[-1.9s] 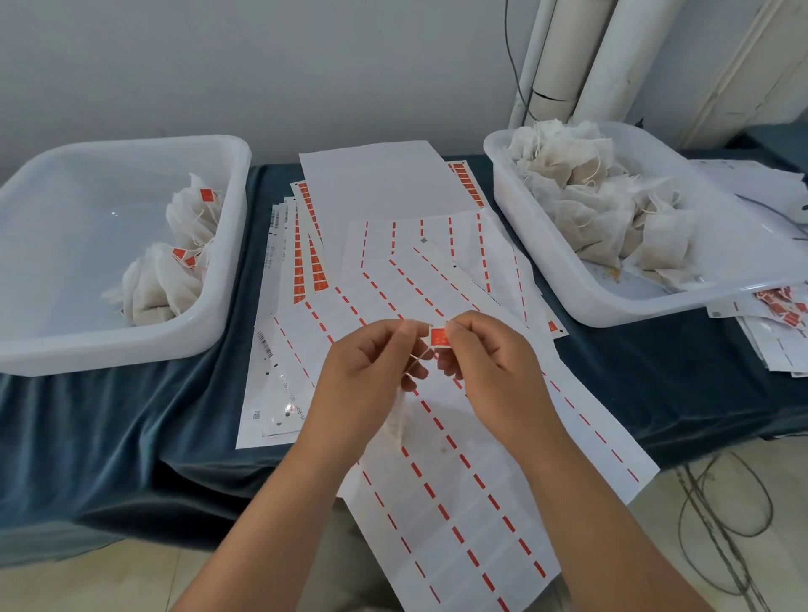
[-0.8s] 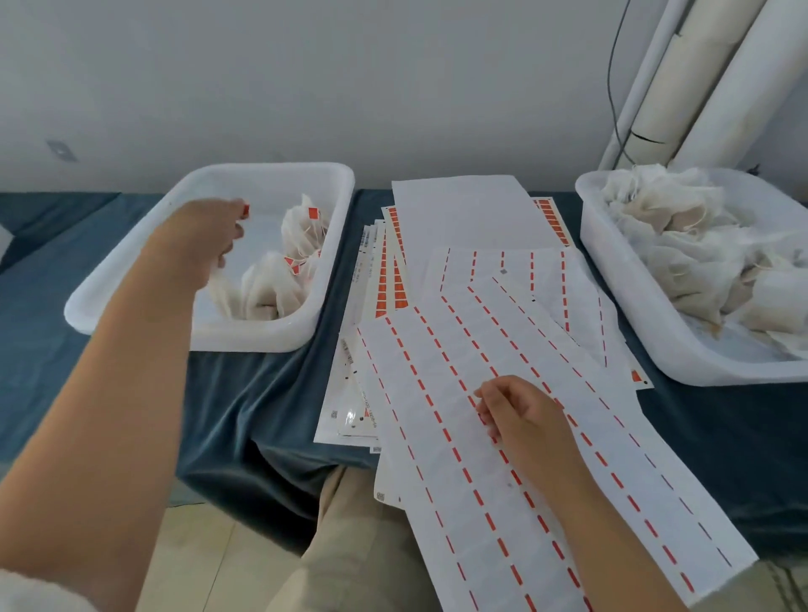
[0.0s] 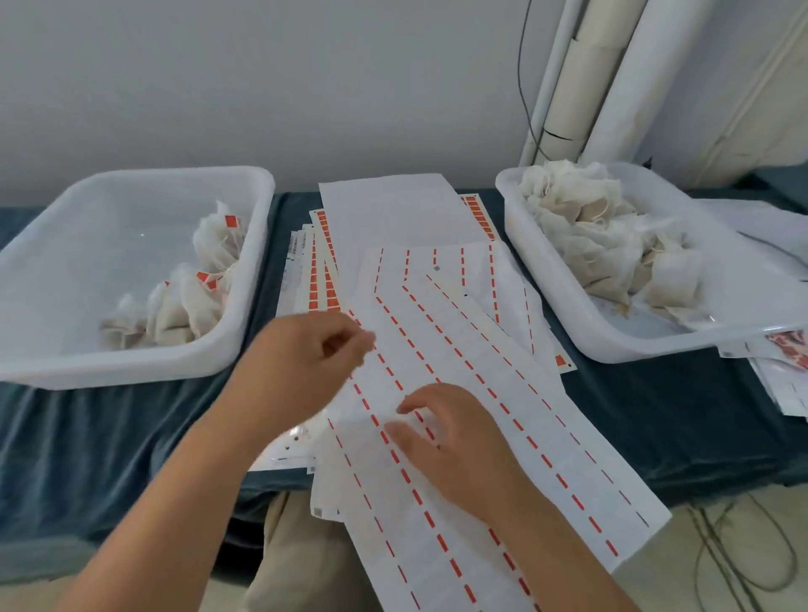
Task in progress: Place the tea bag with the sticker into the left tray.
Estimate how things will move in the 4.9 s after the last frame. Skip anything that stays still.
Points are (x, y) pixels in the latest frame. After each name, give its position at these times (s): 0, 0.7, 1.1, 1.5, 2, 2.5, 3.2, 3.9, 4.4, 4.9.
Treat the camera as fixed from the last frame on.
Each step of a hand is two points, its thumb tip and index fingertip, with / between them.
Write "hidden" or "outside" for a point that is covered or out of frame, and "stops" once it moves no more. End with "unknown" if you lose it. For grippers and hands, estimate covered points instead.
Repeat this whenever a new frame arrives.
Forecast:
full sheet of red stickers: (478, 216) (478, 216) (478, 216) (478, 216) (478, 216) (478, 216) (478, 216) (392, 282) (392, 280) (218, 125)
white backing sheet with red dashes: (467, 423) (485, 394) (503, 359) (542, 358) (547, 365) (532, 385) (527, 393) (521, 396) (520, 397) (462, 387)
white backing sheet with red dashes: (448, 271) (366, 456) (411, 333) (453, 311) (473, 306) (502, 301) (504, 325) (499, 328) (501, 332) (335, 405)
plain white sheet: (394, 215) (394, 215) (394, 215) (393, 222) (363, 241) (370, 301) (471, 262) (466, 266) (467, 265) (388, 225)
left hand: (371, 330)/(368, 349) (359, 404)/(347, 442) (390, 349)/(399, 340) (393, 312)/(374, 297) (295, 251)/(287, 268) (247, 272)/(273, 275) (379, 289)/(365, 265) (387, 314)/(354, 304) (370, 280)/(365, 291) (139, 86)/(154, 43)
right hand: (384, 423)/(396, 407) (418, 467)/(447, 373) (458, 389)/(463, 363) (508, 351)/(520, 331) (523, 351)/(537, 332) (565, 359)/(568, 346) (533, 347)/(543, 339) (522, 356)/(534, 342) (518, 359)/(537, 347) (328, 518)/(359, 395)

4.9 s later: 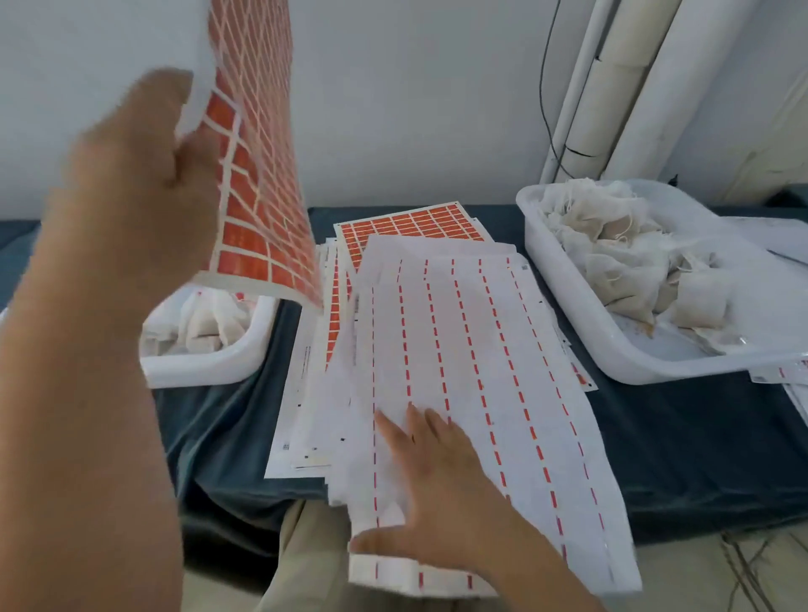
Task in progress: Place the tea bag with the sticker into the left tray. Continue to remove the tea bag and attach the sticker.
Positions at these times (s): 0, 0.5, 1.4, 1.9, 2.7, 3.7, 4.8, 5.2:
white tea bag with string: (701, 298) (701, 298) (697, 301) (696, 303) (455, 402) (410, 432) (469, 485) (460, 484)
full sheet of red stickers: (256, 151) (440, 257) (429, 342) (429, 342) (429, 342) (429, 342) (429, 342) (422, 355)
white backing sheet with red dashes: (480, 404) (441, 543) stops
left hand: (189, 118)/(204, 79) (298, 277)/(324, 274) (433, 409)/(409, 387) (434, 402)/(411, 382) (459, 390)/(439, 328) (429, 381)/(436, 404) (287, 405)/(287, 383) (349, 464)/(355, 446)
right hand: (344, 530)/(377, 407) (558, 363)/(534, 349) (587, 276)/(592, 284) (712, 289)/(718, 288) (463, 388)/(465, 389) (491, 386)/(503, 424) (478, 381)/(482, 409) (459, 388)/(453, 402)

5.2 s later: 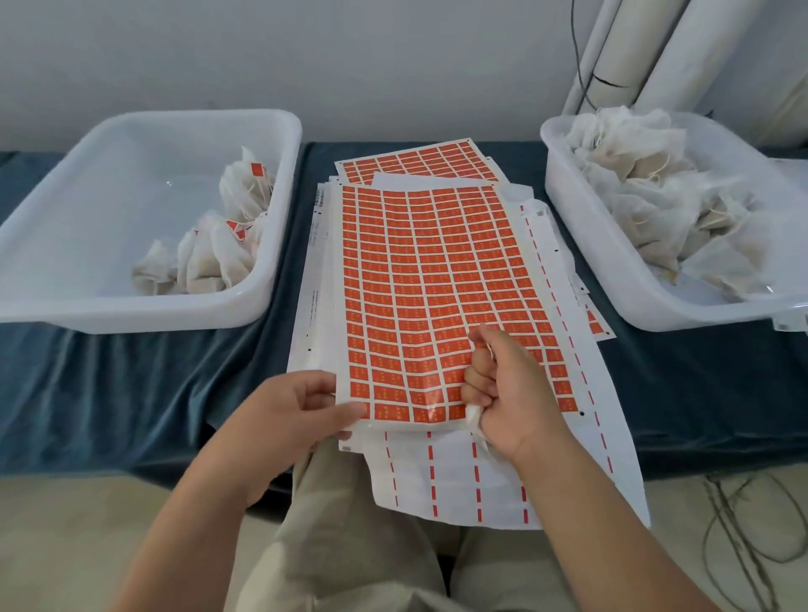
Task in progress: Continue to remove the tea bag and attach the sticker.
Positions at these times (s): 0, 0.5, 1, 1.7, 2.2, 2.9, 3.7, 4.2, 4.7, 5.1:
white tea bag with string: (476, 427) hidden hidden hidden hidden (514, 453) (531, 467) (541, 475) (545, 468) (515, 472)
full sheet of red stickers: (442, 297) (452, 280) (461, 284) (465, 284) (461, 280) (451, 290) (458, 305) (456, 297) (430, 278) (430, 278)
small red sticker: hidden hidden hidden hidden hidden hidden (477, 416) (490, 387) (506, 363) (452, 353)
left hand: (367, 406)/(371, 389) (396, 357)/(404, 355) (432, 371)/(446, 371) (445, 369)/(459, 374) (447, 391)/(453, 391) (423, 369)/(447, 362) (469, 417)/(466, 435) (433, 403)/(440, 415) (389, 359)/(371, 349) (445, 356)/(454, 354)
right hand: (477, 332)/(471, 346) (419, 358)/(431, 359) (454, 365)/(440, 371) (463, 374)/(447, 381) (445, 391)/(436, 379) (458, 376)/(444, 359) (479, 419)/(474, 434) (503, 375)/(494, 388) (531, 366)/(512, 365) (499, 368)/(477, 355)

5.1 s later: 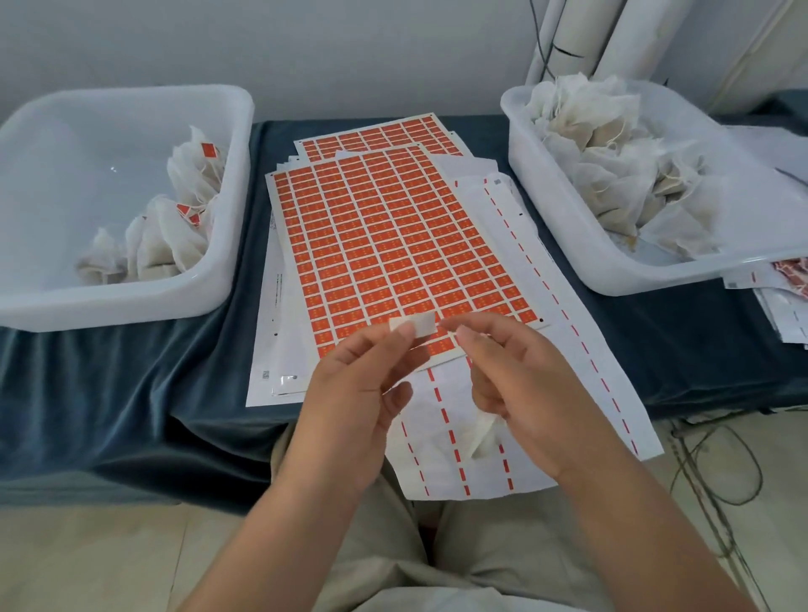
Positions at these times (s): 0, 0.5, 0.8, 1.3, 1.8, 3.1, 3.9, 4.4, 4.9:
white tea bag with string: (480, 435) (436, 402) (429, 427) (411, 425) (393, 440) (391, 434) (379, 445) (367, 439) (390, 433)
small red sticker: (414, 324) (416, 320) (436, 335) (442, 347) (436, 363) (430, 350) (422, 365) (421, 375) (422, 362)
left hand: (406, 327)/(416, 325) (430, 313)/(444, 328) (441, 323)/(441, 346) (444, 332)/(446, 347) (432, 349)/(445, 363) (394, 339)/(427, 373) (425, 361)/(424, 346) (418, 359)/(425, 372) (408, 339)/(413, 369)
right hand: (461, 336)/(440, 325) (445, 313)/(421, 320) (458, 288)/(438, 283) (448, 299)/(429, 295) (441, 318)/(420, 327) (450, 313)/(437, 320) (436, 325)/(426, 324) (428, 330)/(419, 338) (409, 344)/(405, 358)

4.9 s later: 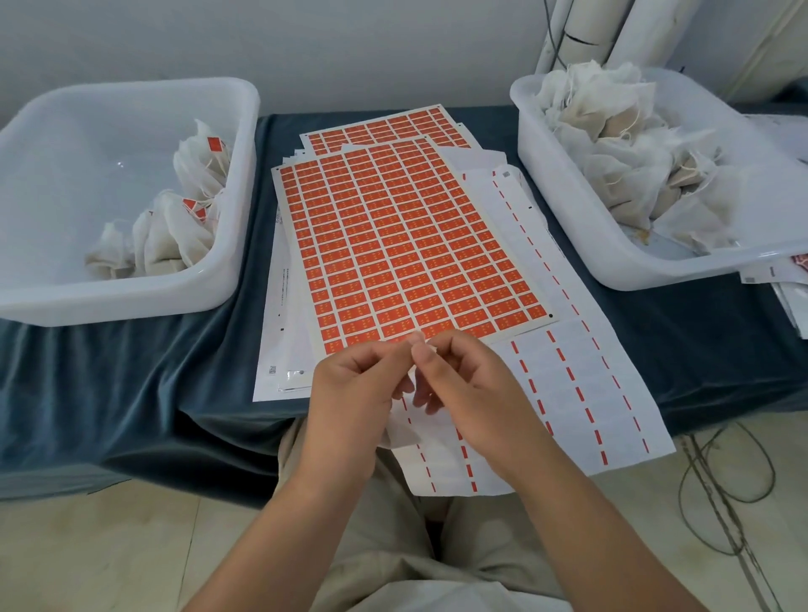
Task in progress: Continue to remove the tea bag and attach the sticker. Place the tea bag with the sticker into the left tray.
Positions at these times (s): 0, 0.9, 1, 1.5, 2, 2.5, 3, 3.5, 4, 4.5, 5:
white tea bag with string: (396, 429) (401, 417) (379, 418) (115, 256) (110, 261) stops
white tea bag with string: hidden hidden hidden hidden hidden hidden (695, 226) (688, 241) (500, 384) (450, 321) (441, 357)
small red sticker: (429, 358) (432, 332) (426, 344) (93, 131) (100, 198) (106, 252) stops
left hand: (414, 334)/(420, 365) (431, 332)/(443, 339) (421, 329)/(427, 339) (61, 118)/(103, 142) (147, 171)/(122, 169) (309, 170)/(311, 170) (388, 280)/(387, 283) (522, 304)/(512, 279) (535, 344)/(511, 292) (469, 292)/(469, 281) (453, 293)/(469, 321)
right hand: (416, 339)/(411, 353) (440, 332)/(428, 351) (437, 334)/(425, 357) (459, 348)/(441, 387) (523, 289)/(518, 303) (672, 229)/(690, 212) (703, 210)/(695, 199) (600, 207)/(582, 180) (466, 330)/(433, 295) (488, 298)/(476, 325) (491, 307)/(498, 355)

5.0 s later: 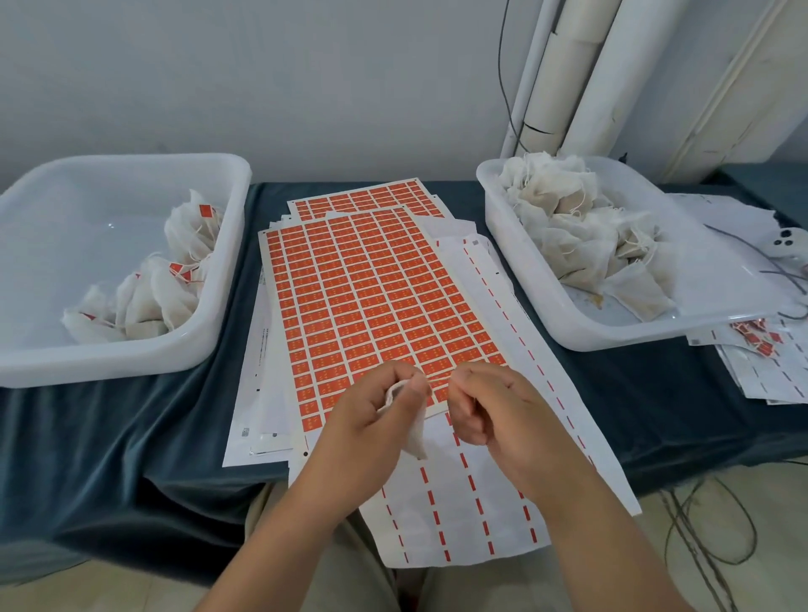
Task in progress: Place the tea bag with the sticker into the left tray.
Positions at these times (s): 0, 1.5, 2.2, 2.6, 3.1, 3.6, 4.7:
white tea bag with string: (409, 423) (427, 475) (432, 476) (432, 475) (432, 474) (430, 477) hidden
full sheet of red stickers: (372, 309) (366, 323) (366, 324) (368, 322) (367, 322) (364, 316) (376, 316)
left hand: (419, 362)/(436, 387) (246, 382)/(257, 358) (272, 369)/(280, 372) (249, 377)/(253, 372) (257, 372)/(251, 354) (301, 406)/(313, 402) (352, 415)/(365, 421)
right hand: (456, 373)/(463, 420) (391, 370)/(377, 380) (403, 376)/(389, 382) (402, 374)/(390, 382) (405, 373)/(389, 378) (406, 369)/(395, 376) (369, 418)/(369, 407)

